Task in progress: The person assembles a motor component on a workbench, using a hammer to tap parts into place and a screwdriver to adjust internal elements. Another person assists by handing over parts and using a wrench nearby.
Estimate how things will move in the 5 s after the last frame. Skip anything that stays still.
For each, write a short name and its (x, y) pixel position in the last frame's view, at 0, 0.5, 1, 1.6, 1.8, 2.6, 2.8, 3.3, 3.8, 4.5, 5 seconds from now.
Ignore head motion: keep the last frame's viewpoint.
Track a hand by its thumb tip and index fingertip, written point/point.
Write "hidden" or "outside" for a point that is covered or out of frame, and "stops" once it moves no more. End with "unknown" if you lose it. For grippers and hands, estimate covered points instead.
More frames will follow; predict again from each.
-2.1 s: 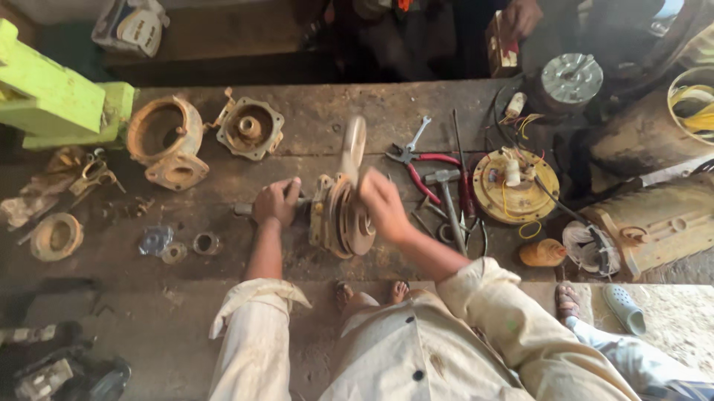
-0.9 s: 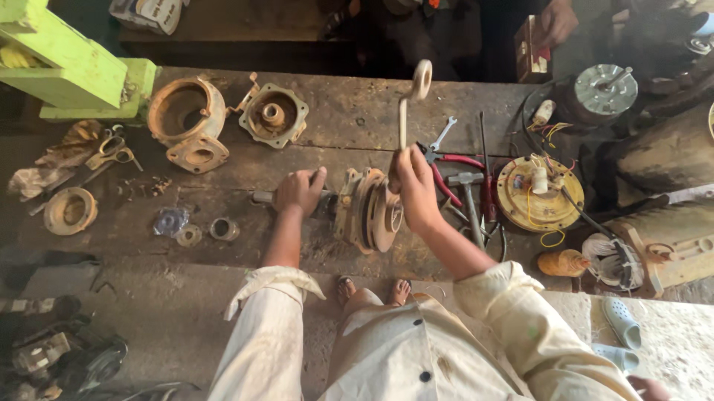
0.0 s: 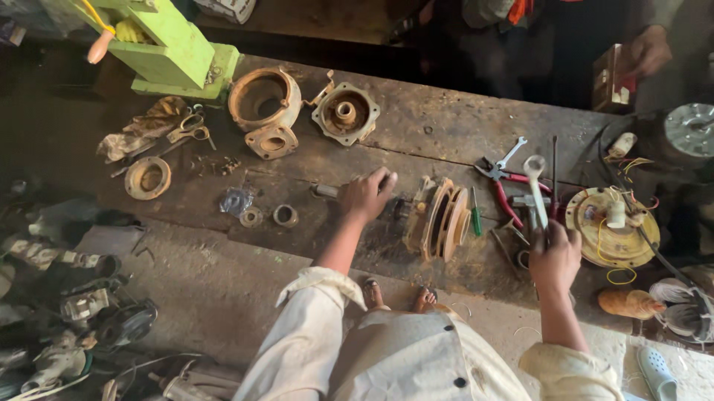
slim double-ended ring spanner: (541, 209) (537, 232) (548, 242) stops
left hand: (395, 174)/(388, 178) (397, 189)/(386, 193) (395, 190)/(388, 189) (423, 211)/(424, 197) (409, 209)/(419, 201) (426, 209)/(416, 205) (421, 213)/(410, 205) (361, 231)/(353, 226) (349, 223)/(333, 199) (344, 220)/(321, 199) (377, 212)/(380, 184)
right hand: (538, 226)/(546, 219) (540, 240)/(544, 228) (469, 245)/(473, 224) (469, 246)/(476, 232) stops

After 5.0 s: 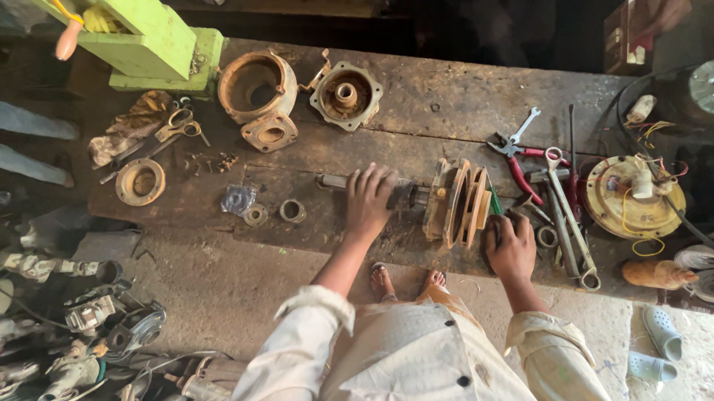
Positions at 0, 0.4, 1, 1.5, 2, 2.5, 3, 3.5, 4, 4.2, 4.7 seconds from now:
large offset ring spanner: hidden hidden hidden hidden hidden (131, 249) (214, 253) (256, 272) (404, 321) (428, 316) (436, 304)
left hand: (392, 200)/(394, 170) (389, 187)/(404, 170) (348, 182)/(352, 154) (350, 174)/(351, 142) (416, 206)/(423, 174) (407, 213)/(407, 183) (292, 260)/(251, 227) (315, 246)/(300, 252) (472, 277)/(452, 277) (485, 292)/(469, 276) (489, 288)/(474, 274)
right hand: (491, 226)/(495, 215) (491, 226)/(496, 215) (491, 226)/(497, 215) (491, 229)/(498, 214) (494, 227)/(499, 202) (507, 228)/(513, 221) (527, 253)/(533, 237) (544, 258)/(548, 237) (560, 263)/(566, 245) (568, 262)/(575, 244) (565, 263)/(572, 248)

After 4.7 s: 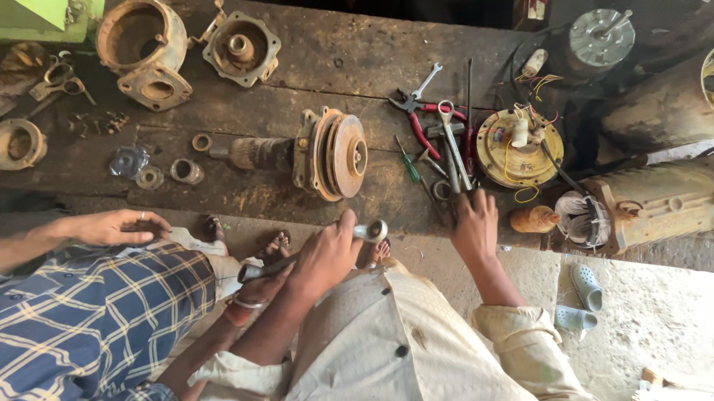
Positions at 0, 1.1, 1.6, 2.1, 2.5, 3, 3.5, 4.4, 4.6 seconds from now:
metal-handled hammer: (452, 167) (452, 167) (453, 159) (443, 205) (432, 230) (472, 237) (442, 242) (479, 267) (477, 270)
large offset ring spanner: (310, 254) (262, 261) (262, 253) (288, 241) (297, 238) (303, 233) (301, 239) (293, 249) (293, 249)
thin metal punch: (432, 200) (432, 200) (432, 200) (432, 200) (432, 200) (432, 200) (432, 200) (417, 192) (407, 198)
left hand: (360, 236)/(347, 223) (354, 231)/(338, 207) (357, 233)/(341, 212) (374, 227)/(359, 206) (384, 224)/(367, 207) (357, 217)/(364, 195) (362, 225)/(352, 216) (437, 226)/(443, 220) (452, 235)/(459, 228)
right hand: (450, 214)/(456, 199) (463, 208)/(462, 175) (453, 180)/(464, 167) (446, 232)/(451, 213) (435, 249)/(439, 229) (465, 253)/(476, 239) (439, 259)/(449, 244) (468, 285)/(482, 275) (468, 290)/(484, 278)

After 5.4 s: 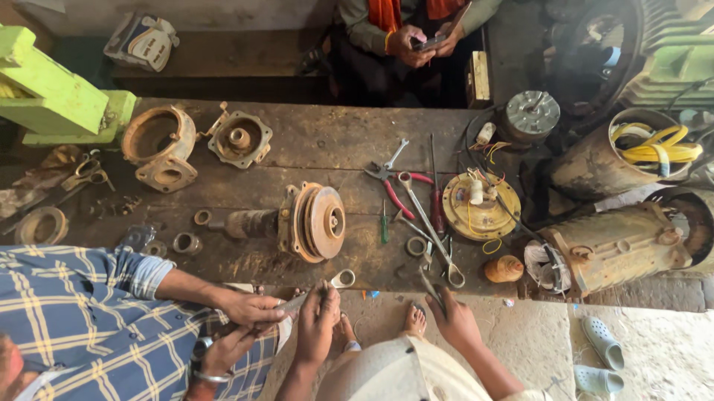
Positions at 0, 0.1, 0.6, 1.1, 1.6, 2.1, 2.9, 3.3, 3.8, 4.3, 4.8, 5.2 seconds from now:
thin metal punch: (325, 291) (318, 294) (320, 280) (323, 278) (322, 279) (320, 285) (323, 285) (323, 284) (317, 278) (320, 283) stops
left hand: (334, 292)/(336, 302) (328, 292)/(334, 294) (328, 285)/(337, 285) (331, 285)/(339, 285) (330, 286)/(338, 285) (328, 291)/(337, 291) (332, 294)/(340, 293) (332, 294)/(340, 292) (324, 288)/(332, 273) (328, 288)/(335, 281) (328, 286)/(330, 282) (329, 287)/(330, 282)

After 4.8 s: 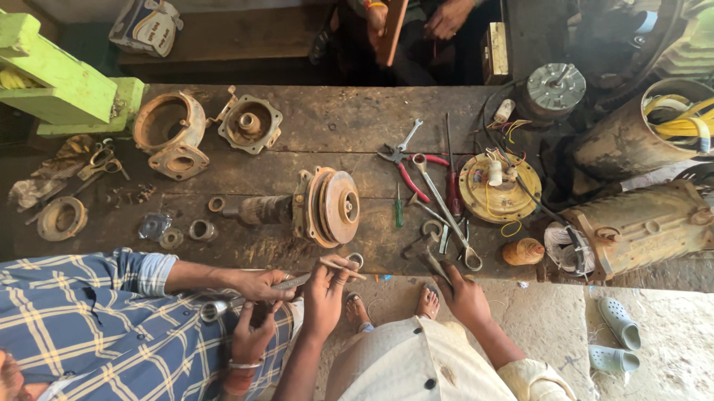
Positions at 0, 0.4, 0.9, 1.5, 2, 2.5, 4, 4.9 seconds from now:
thin metal punch: (343, 268) (342, 268) (342, 268) (342, 271) (335, 254) (326, 252) (342, 254) (343, 251)
left hand: (346, 269)/(347, 265) (347, 270)/(347, 265) (347, 269)/(348, 265) (348, 270)/(347, 268) (352, 261)/(345, 254) (338, 257)/(334, 253) (355, 260)/(347, 256) (355, 260)/(351, 256)

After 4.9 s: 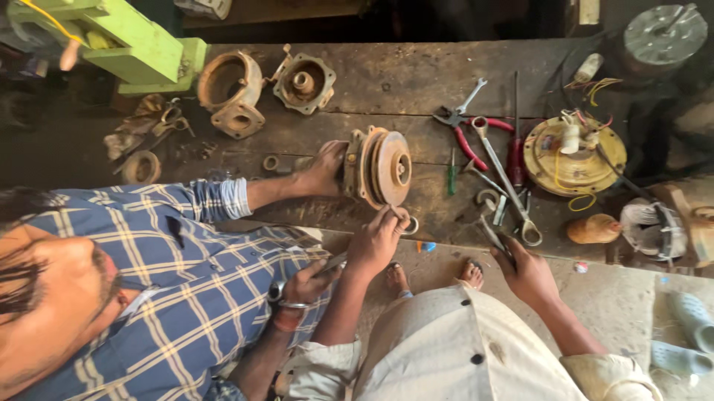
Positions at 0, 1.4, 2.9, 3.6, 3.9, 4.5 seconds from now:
metal-handled hammer: (492, 236) (449, 230) (407, 207) (537, 230) (417, 198) (458, 203)
thin metal punch: (395, 213) (391, 205) (390, 200) (390, 197) (382, 199) (395, 200)
left hand: (407, 222)/(403, 218) (398, 215)/(395, 209) (400, 205)/(393, 192) (398, 202)/(389, 198) (392, 202)/(386, 198) (402, 206)/(392, 198)
right hand: (494, 252)/(501, 237) (459, 251)/(453, 212) (430, 231)/(408, 193) (467, 229)/(457, 197) (437, 216)/(414, 177) (468, 229)/(459, 187)

